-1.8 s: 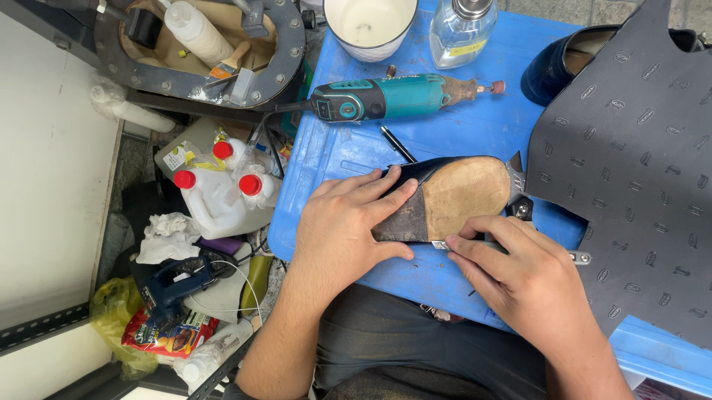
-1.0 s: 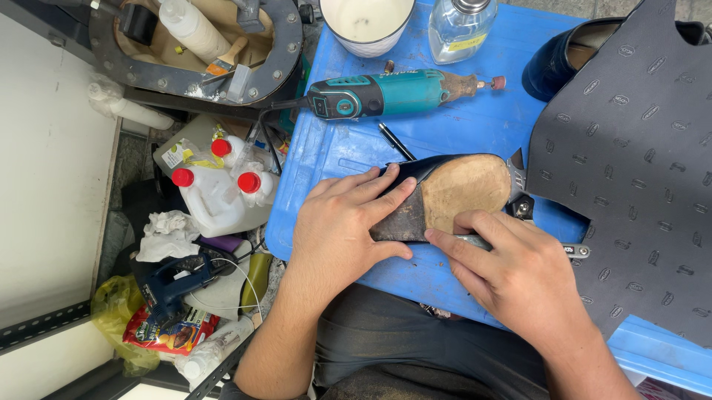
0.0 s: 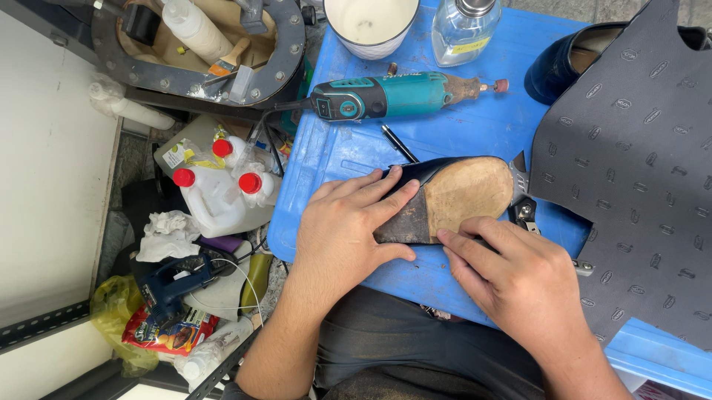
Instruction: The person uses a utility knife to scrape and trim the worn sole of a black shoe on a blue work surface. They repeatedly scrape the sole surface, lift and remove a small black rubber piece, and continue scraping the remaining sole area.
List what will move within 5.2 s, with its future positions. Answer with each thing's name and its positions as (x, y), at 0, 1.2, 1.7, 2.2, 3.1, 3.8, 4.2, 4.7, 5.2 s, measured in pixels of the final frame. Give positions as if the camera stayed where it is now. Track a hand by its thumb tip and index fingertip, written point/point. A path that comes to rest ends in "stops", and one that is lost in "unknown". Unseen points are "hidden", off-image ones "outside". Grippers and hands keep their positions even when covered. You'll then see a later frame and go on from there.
slim grey and red utility knife: (514, 256) (516, 253) (517, 248) (517, 250) (508, 271) (449, 302) stops
right hand: (449, 255)/(447, 238) (450, 254)/(447, 239) (450, 253)/(449, 239) (452, 257)/(447, 243) (456, 265)/(454, 244) (442, 275)/(435, 253) (440, 274)/(433, 254) (447, 272)/(435, 254) (440, 266)/(433, 254)

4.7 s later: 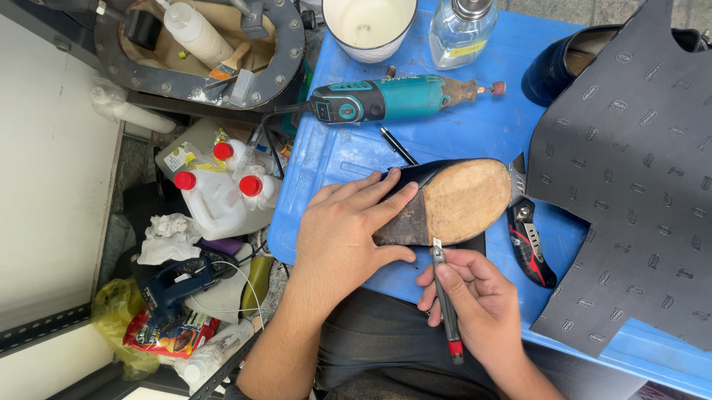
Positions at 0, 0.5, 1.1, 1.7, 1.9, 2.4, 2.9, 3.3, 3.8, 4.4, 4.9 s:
black leather shoe with worn tan sole: (419, 208) (418, 208) (418, 208) (419, 208) (421, 207) (421, 209) (417, 219) stops
slim grey and red utility knife: (447, 301) (447, 299) (457, 292) (511, 269) (514, 241) (519, 244) (503, 231) (495, 245) (477, 259) (466, 265) (465, 266)
left hand: (410, 263)/(414, 183) (409, 263)/(413, 184) (412, 262)/(412, 184) (412, 263)/(414, 183) (412, 263)/(414, 183) (412, 263)/(412, 183) (413, 269)/(409, 206) (410, 271)/(407, 211) stops
right hand: (444, 272)/(432, 254) (437, 266)/(429, 254) (437, 244)/(427, 272) (461, 257)/(468, 246) (458, 249)/(450, 230) (465, 265)/(455, 243) (454, 228)/(448, 206) (453, 240)/(445, 214) (446, 246)/(445, 217) (441, 246)/(443, 221) (439, 243)/(444, 227)

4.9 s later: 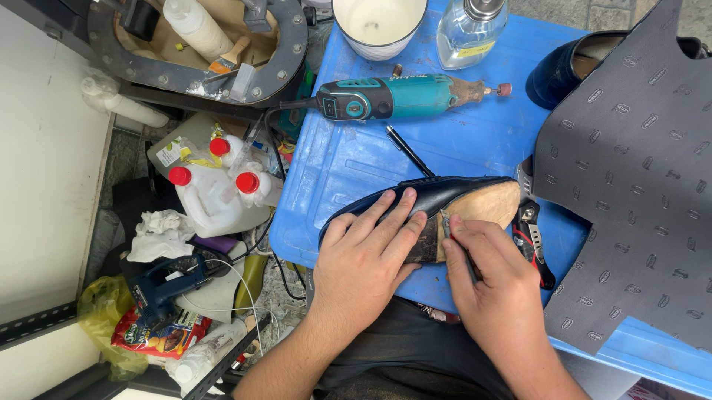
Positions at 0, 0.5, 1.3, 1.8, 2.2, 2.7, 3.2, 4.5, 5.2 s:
slim grey and red utility knife: (475, 267) (478, 261) (471, 264) (474, 263) (477, 263) (497, 268) (588, 293) (470, 280) (466, 281)
right hand: (449, 242)/(454, 227) (449, 239)/(449, 224) (446, 236)/(451, 223) (446, 239)/(449, 223) (447, 240)/(449, 226) (499, 245)/(500, 230) (544, 284)/(565, 208) (441, 243)/(457, 239) (443, 242)/(454, 243)

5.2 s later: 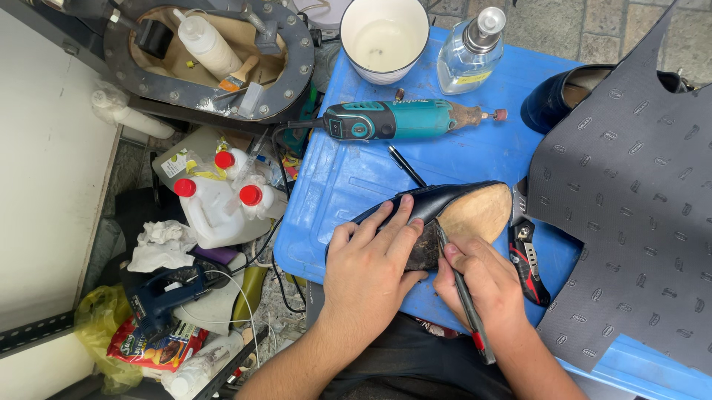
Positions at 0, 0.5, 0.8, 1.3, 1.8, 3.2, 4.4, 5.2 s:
black leather shoe with worn tan sole: (421, 228) (413, 245) (413, 245) (413, 245) (413, 245) (430, 219) stops
slim grey and red utility knife: (464, 293) (504, 272) (502, 272) (486, 264) (490, 261) (494, 262) (488, 267) (486, 269)
left hand: (422, 279)/(416, 222) (457, 328)/(455, 258) (470, 354)/(451, 268) (514, 354)/(483, 267) (507, 341)/(477, 264) (420, 268)/(432, 206) stops
right hand: (441, 256)/(453, 257) (472, 248)/(473, 237) (466, 251)/(480, 234) (454, 253)/(473, 224) (456, 257)/(484, 217) (464, 249)/(469, 224) (465, 253)/(463, 231) (462, 252)/(462, 225)

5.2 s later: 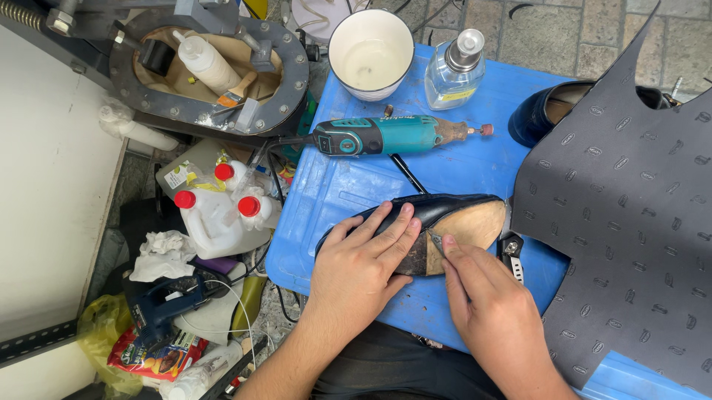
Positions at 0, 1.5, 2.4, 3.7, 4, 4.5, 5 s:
slim grey and red utility knife: (468, 284) (468, 281) (472, 280) (490, 259) (494, 263) (490, 265) (489, 267)
left hand: (405, 283)/(415, 222) (406, 283)/(416, 222) (416, 283)/(412, 220) (420, 262)/(413, 211) (421, 282)/(413, 201) stops
right hand: (446, 268)/(445, 241) (445, 262)/(453, 241) (447, 260)/(455, 243) (488, 245)/(477, 220) (466, 260)/(463, 234) (456, 253)/(450, 229) (458, 260)/(453, 237)

